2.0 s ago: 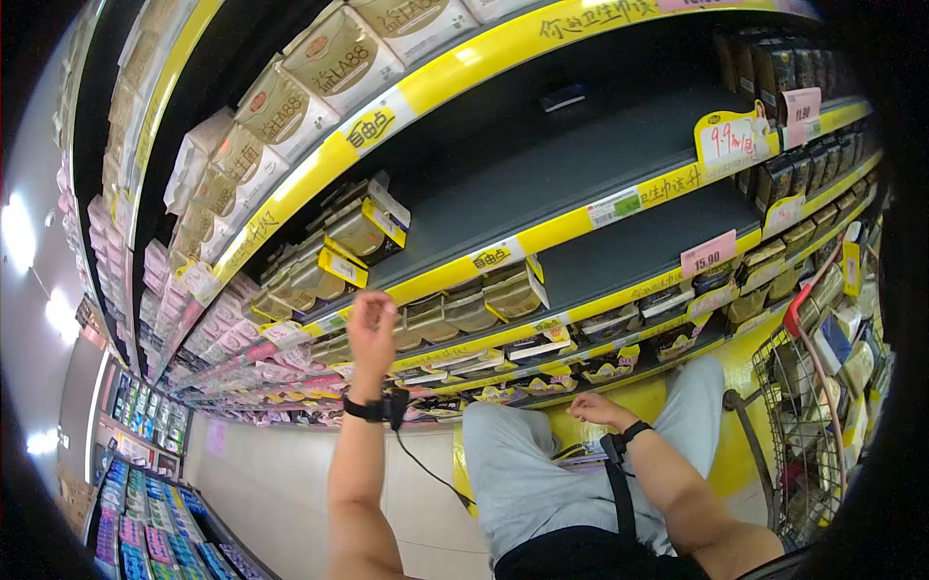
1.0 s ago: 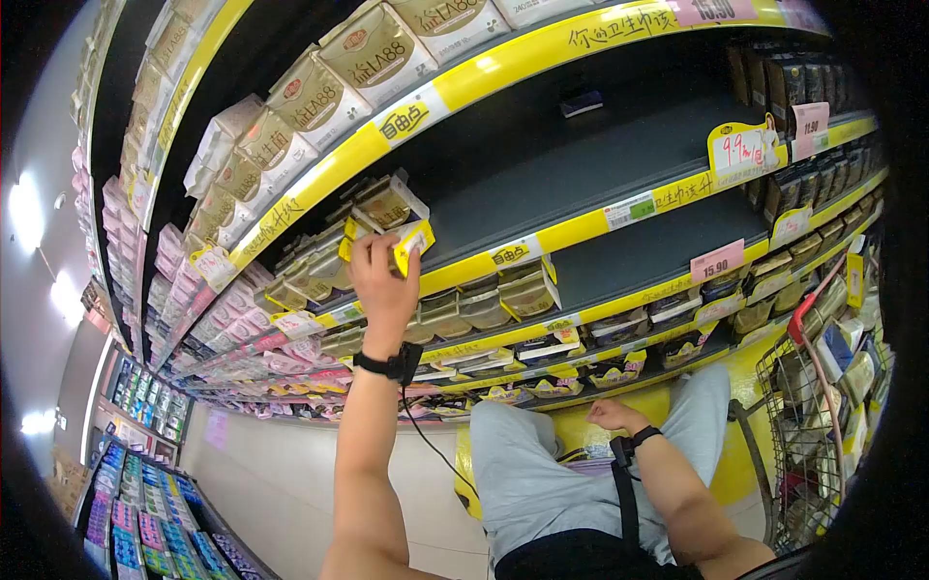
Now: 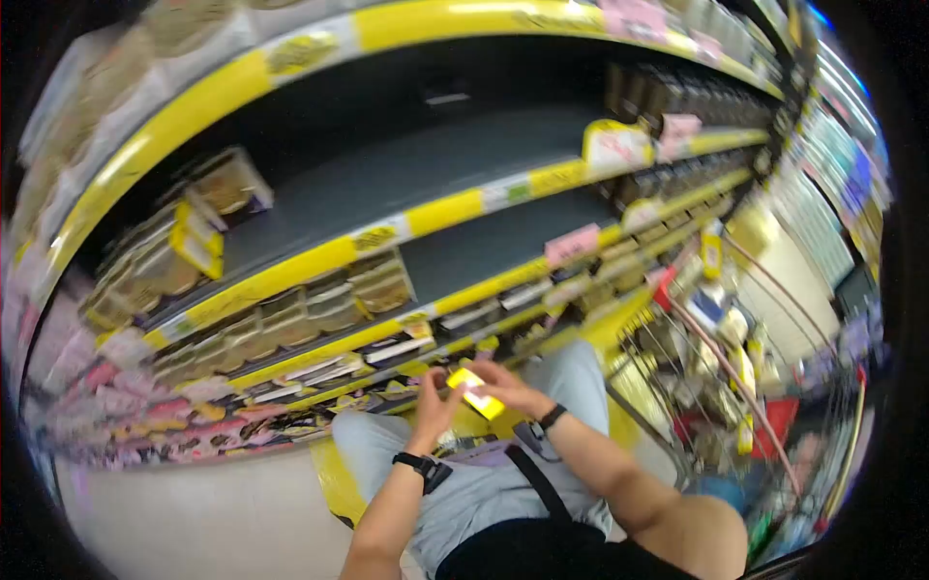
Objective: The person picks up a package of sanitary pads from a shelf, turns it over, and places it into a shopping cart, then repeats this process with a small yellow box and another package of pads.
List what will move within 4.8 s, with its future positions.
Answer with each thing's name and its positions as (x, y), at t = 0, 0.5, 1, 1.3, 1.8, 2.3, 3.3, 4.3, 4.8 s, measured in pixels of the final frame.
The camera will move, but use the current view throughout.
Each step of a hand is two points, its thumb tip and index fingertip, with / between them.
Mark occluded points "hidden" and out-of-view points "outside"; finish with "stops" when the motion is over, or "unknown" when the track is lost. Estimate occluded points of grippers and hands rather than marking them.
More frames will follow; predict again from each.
gold pad pack with yellow side label: (473, 393) (482, 401) (463, 393) (466, 389) (474, 384) (462, 387) (473, 380) (484, 369) (571, 331)
left hand: (464, 385)/(443, 375) (499, 407)/(477, 388) (465, 391)/(455, 387) (468, 386)/(455, 369) (466, 383)/(465, 387) (461, 387)/(465, 388) (464, 383)/(465, 390) (478, 390)/(474, 371) (499, 407)/(502, 403)
right hand: (473, 391)/(466, 367) (490, 381)/(474, 390) (479, 384)/(463, 398) (487, 379)/(471, 389) (495, 374)/(471, 395) (481, 374)/(477, 381) (494, 378)/(495, 373) (506, 376)/(502, 368) (611, 336)/(594, 318)

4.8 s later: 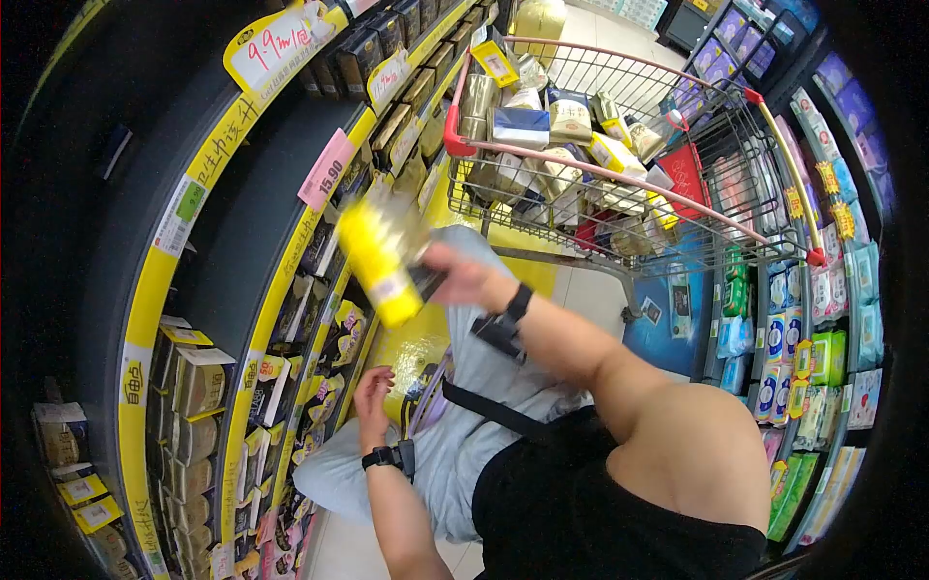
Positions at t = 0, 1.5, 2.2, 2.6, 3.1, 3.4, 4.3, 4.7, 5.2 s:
gold pad pack with yellow side label: (386, 258) hidden hidden (609, 130) stops
gold and black pad pack with yellow side label: (103, 528) (95, 515) (263, 469) (359, 393) (364, 391) (366, 385) (353, 369) (322, 388) (348, 402)
right hand: (419, 246)/(388, 238) (322, 365)/(323, 383) (329, 369)/(328, 385) (350, 390)/(357, 397) (359, 387)/(364, 390) (365, 393)/(357, 380) (362, 350)/(360, 358) (319, 390)/(315, 379) (354, 416)/(344, 398)

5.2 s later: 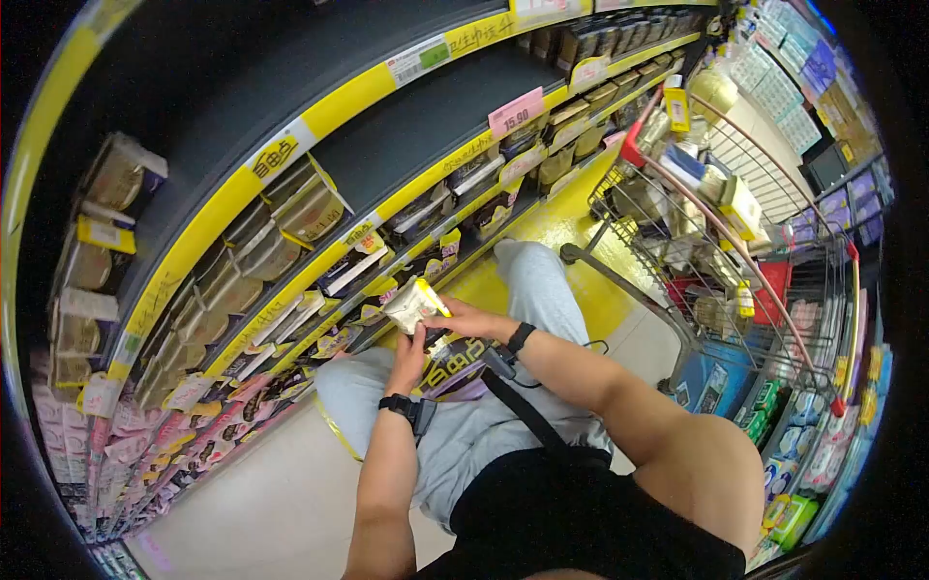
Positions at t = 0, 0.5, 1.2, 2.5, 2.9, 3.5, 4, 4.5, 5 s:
gold and black pad pack with yellow side label: (420, 312) (400, 329) (417, 314) (414, 330) (422, 323) (433, 317) (428, 317) (434, 329) (440, 321)
left hand: (423, 324)/(422, 321) (388, 342)/(393, 325) (397, 323)/(400, 317) (414, 341)/(397, 325) (423, 334)/(401, 320) (407, 326)/(409, 319) (428, 333)/(418, 321) (450, 352)/(419, 316) (435, 339)/(429, 317)
right hand: (428, 322)/(423, 304) (416, 331)/(406, 326) (429, 315)/(419, 317) (426, 327)/(423, 307) (442, 316)/(434, 286) (440, 309)/(445, 296) (442, 300)/(446, 300) (439, 326)/(434, 312) (448, 338)/(434, 325)

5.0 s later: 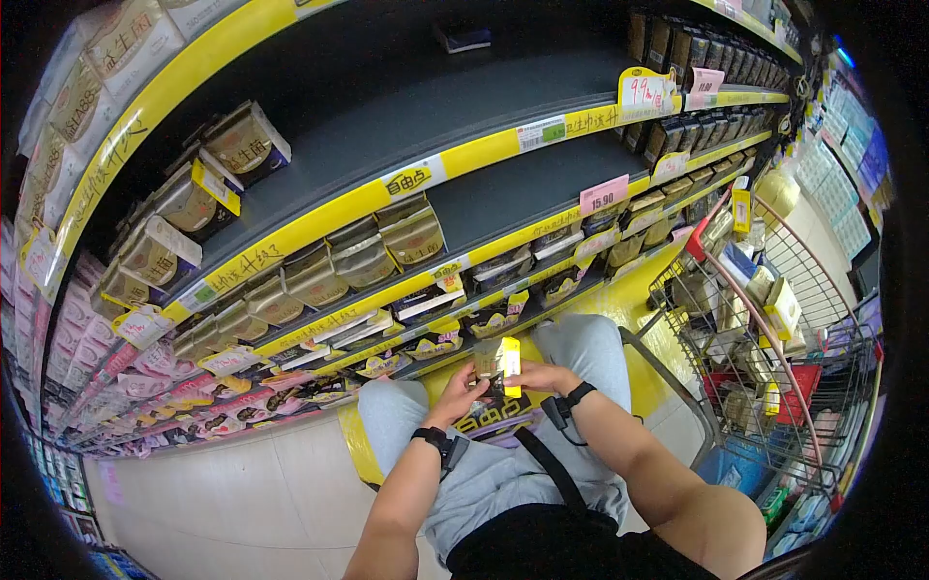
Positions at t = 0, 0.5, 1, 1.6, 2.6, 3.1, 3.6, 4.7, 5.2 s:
gold and black pad pack with yellow side label: (498, 367) (689, 281) hidden hidden hidden hidden hidden hidden hidden
left hand: (490, 381)/(488, 361) (457, 367)/(460, 368) (490, 375)/(491, 375) (471, 380)/(476, 380) (480, 398)/(480, 396) unknown
right hand: (502, 383)/(490, 370) (706, 308)/(683, 272) (784, 320)/(723, 280) unknown

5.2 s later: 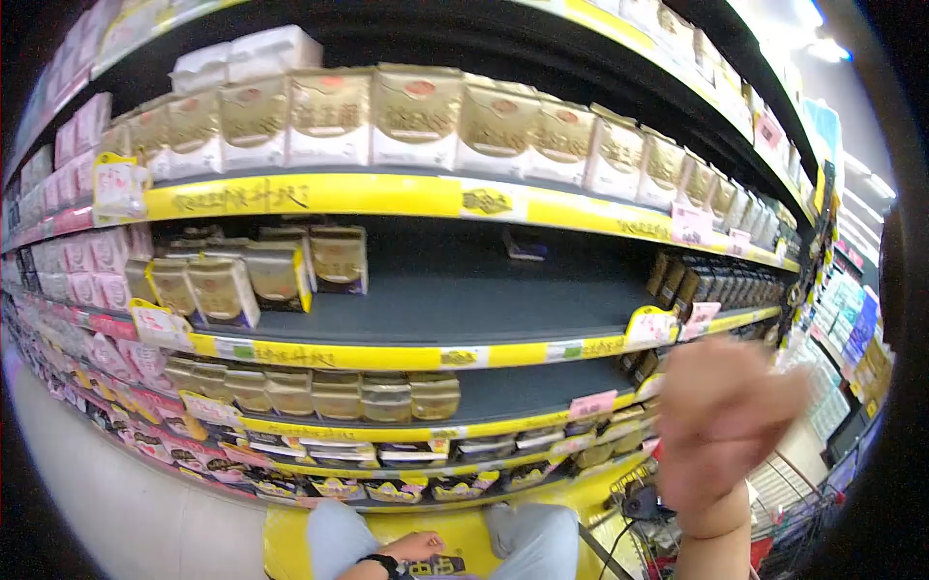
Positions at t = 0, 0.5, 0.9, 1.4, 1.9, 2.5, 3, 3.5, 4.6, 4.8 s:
gold and navy pad pack with white side: (338, 258) (338, 258) (356, 262) (517, 434) (441, 542) (431, 525) (432, 514) (444, 520) (437, 522) (433, 529)
left hand: (444, 546)/(440, 546) (436, 545)/(441, 532) (428, 539)/(431, 534) (430, 531)/(432, 533) (426, 526)/(440, 534) (421, 514)/(422, 514) (435, 521)/(418, 508) (435, 522)/(431, 512) (428, 517)/(420, 514) (439, 524)/(425, 513)
right hand: (699, 474)/(721, 437) (375, 286)/(381, 241) (357, 275)/(376, 233) (542, 448)/(550, 409) (454, 524)/(452, 523) (438, 530)/(432, 525) (449, 521)/(447, 514) (454, 519)/(459, 502) (456, 525)/(457, 512) (442, 533)/(447, 522)

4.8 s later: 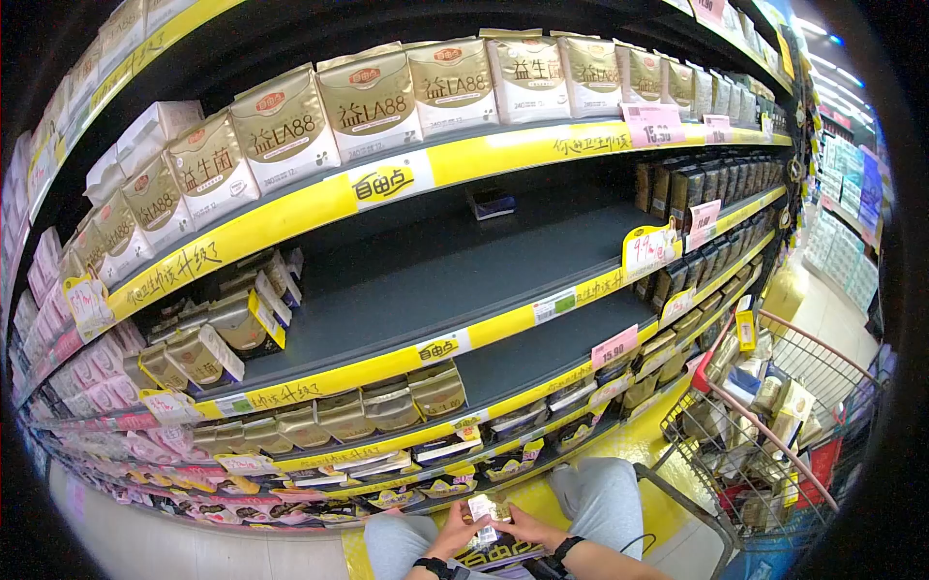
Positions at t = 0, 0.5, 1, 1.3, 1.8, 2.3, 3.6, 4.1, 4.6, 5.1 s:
gold and navy pad pack with white side: (486, 518) (509, 508) (773, 360) hidden hidden hidden hidden hidden hidden hidden
small gold pack with yellow side: (247, 323) (247, 323) (247, 323) (247, 323) (247, 323) (249, 318) (493, 511) (493, 519) (496, 517) (479, 506)
left hand: (487, 514)/(473, 505) (467, 505)/(484, 518) (498, 524)/(497, 522) (495, 523)/(494, 523) (349, 468)/(347, 472) (260, 349)/(245, 298) (486, 517)/(480, 498) (491, 516)/(495, 509) (494, 506)/(487, 495) (482, 510)/(468, 498)
right hand: (492, 522)/(498, 507) (511, 520)/(513, 495) (778, 375)/(745, 357) (587, 449)/(573, 441) (492, 521)/(491, 510) (495, 524)/(498, 513) (508, 521)/(501, 506) (506, 520)/(501, 506) (504, 519)/(502, 502) (505, 508)/(502, 500)

